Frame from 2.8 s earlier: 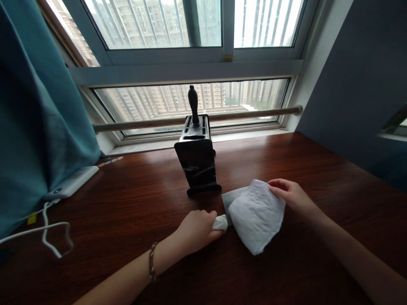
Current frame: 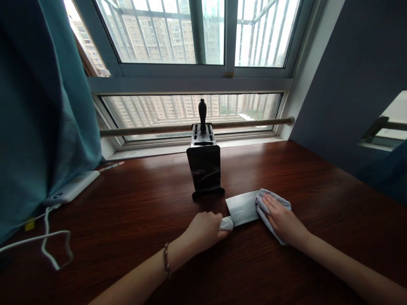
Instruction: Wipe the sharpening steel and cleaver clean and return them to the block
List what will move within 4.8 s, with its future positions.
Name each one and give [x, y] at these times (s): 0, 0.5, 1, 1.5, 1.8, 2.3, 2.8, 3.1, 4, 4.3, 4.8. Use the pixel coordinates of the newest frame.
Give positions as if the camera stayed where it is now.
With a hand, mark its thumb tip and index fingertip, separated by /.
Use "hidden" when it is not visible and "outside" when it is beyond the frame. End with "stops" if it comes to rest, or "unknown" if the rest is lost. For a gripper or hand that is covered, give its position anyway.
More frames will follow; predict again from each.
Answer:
steel cleaver with white handle: [241, 210] [244, 202] [241, 210] [241, 210] [249, 199] [239, 210] [241, 211] [241, 211] [247, 201] [238, 212] [240, 211]
white and black cleaning cloth: [272, 212] [249, 232] [272, 212] [270, 212] [244, 226] [259, 205] [277, 212] [285, 224] [247, 228] [258, 205] [277, 207]
right hand: [268, 212]/[259, 200] [249, 242]/[233, 222] [270, 213]/[258, 201] [267, 214]/[257, 201] [243, 233]/[229, 219] [256, 206]/[248, 195] [273, 212]/[264, 200] [282, 223]/[271, 208] [245, 240]/[229, 224] [258, 212]/[246, 200] [271, 207]/[265, 194]

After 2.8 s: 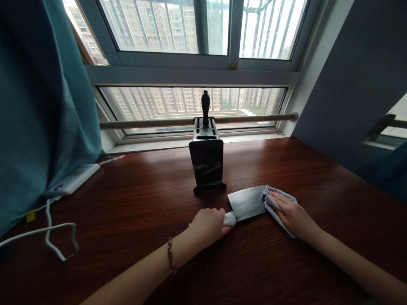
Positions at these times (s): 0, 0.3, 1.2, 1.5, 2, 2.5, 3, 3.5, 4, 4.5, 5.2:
steel cleaver with white handle: [243, 206] [243, 206] [249, 196] [241, 207] [243, 206] [238, 205] [264, 193] [242, 204] [242, 204] [242, 204] [232, 204]
white and black cleaning cloth: [279, 208] [288, 219] [249, 223] [261, 200] [279, 202] [257, 211] [244, 203] [270, 201] [275, 206] [271, 201] [249, 204]
right hand: [275, 207]/[266, 196] [284, 218]/[273, 204] [248, 234]/[232, 218] [261, 207]/[248, 195] [273, 202]/[267, 190] [258, 214]/[246, 200] [246, 211]/[233, 197] [263, 194]/[268, 195] [262, 195]/[268, 199] [260, 193]/[267, 196] [244, 209]/[239, 197]

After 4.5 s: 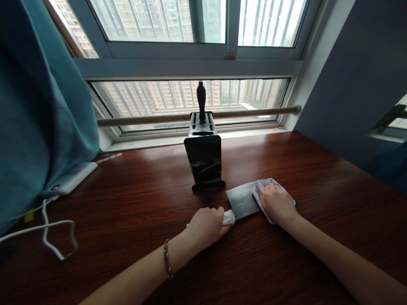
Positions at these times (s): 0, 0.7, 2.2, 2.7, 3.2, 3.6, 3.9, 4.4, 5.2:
steel cleaver with white handle: [242, 202] [232, 202] [243, 204] [243, 204] [265, 195] [243, 203] [243, 204] [244, 204] [262, 195]
white and black cleaning cloth: [272, 198] [249, 202] [274, 204] [269, 213] [242, 202] [271, 202] [279, 203] [286, 202] [241, 205]
right hand: [260, 191]/[267, 193] [243, 207]/[238, 195] [269, 199]/[270, 201] [265, 207]/[261, 199] [238, 212]/[230, 198] [266, 202]/[258, 190] [273, 203]/[264, 191] [281, 203]/[271, 192] [243, 217]/[226, 203]

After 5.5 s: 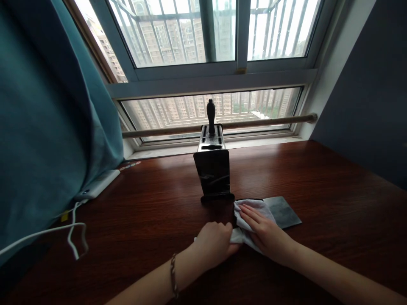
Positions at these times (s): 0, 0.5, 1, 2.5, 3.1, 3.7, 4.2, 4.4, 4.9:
steel cleaver with white handle: [275, 211] [248, 221] [251, 221] [279, 211] [278, 210] [250, 220] stops
white and black cleaning cloth: [253, 220] [277, 222] [290, 223] [256, 224] [257, 224] [284, 222] [293, 224] stops
right hand: [253, 230]/[238, 213] [267, 220]/[265, 207] [277, 211]/[280, 218] [254, 234]/[242, 216] [254, 234]/[242, 216] [271, 215]/[274, 209] [276, 210]/[281, 219] stops

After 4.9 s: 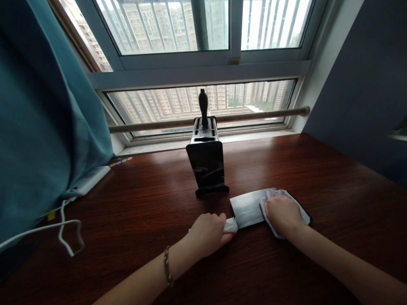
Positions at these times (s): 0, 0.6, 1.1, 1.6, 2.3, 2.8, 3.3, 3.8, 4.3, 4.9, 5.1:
steel cleaver with white handle: [245, 211] [233, 208] [268, 200] [268, 200] [268, 200] [245, 211] [244, 210] [244, 211] [245, 210] [234, 208] [233, 208]
white and black cleaning cloth: [284, 212] [251, 210] [249, 212] [248, 212] [248, 212] [278, 209] [282, 210] [282, 210] [282, 210] [254, 211] [253, 211]
right hand: [269, 200]/[274, 208] [250, 215]/[240, 201] [246, 220]/[235, 206] [247, 220]/[235, 206] [246, 220]/[234, 206] [266, 202]/[269, 200] [268, 199]/[276, 200] [268, 200]/[276, 202] [267, 199]/[275, 201] [249, 215]/[242, 201] [248, 218]/[240, 202]

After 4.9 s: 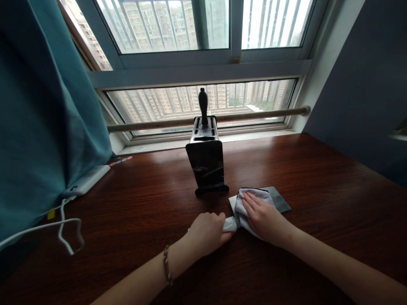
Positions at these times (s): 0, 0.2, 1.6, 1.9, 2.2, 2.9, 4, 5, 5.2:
steel cleaver with white handle: [233, 208] [233, 207] [233, 207] [233, 207] [233, 207] [244, 210] [244, 211] [257, 195] [241, 209]
white and black cleaning cloth: [253, 210] [252, 210] [253, 211] [253, 211] [253, 211] hidden [283, 212] [251, 221] [264, 226]

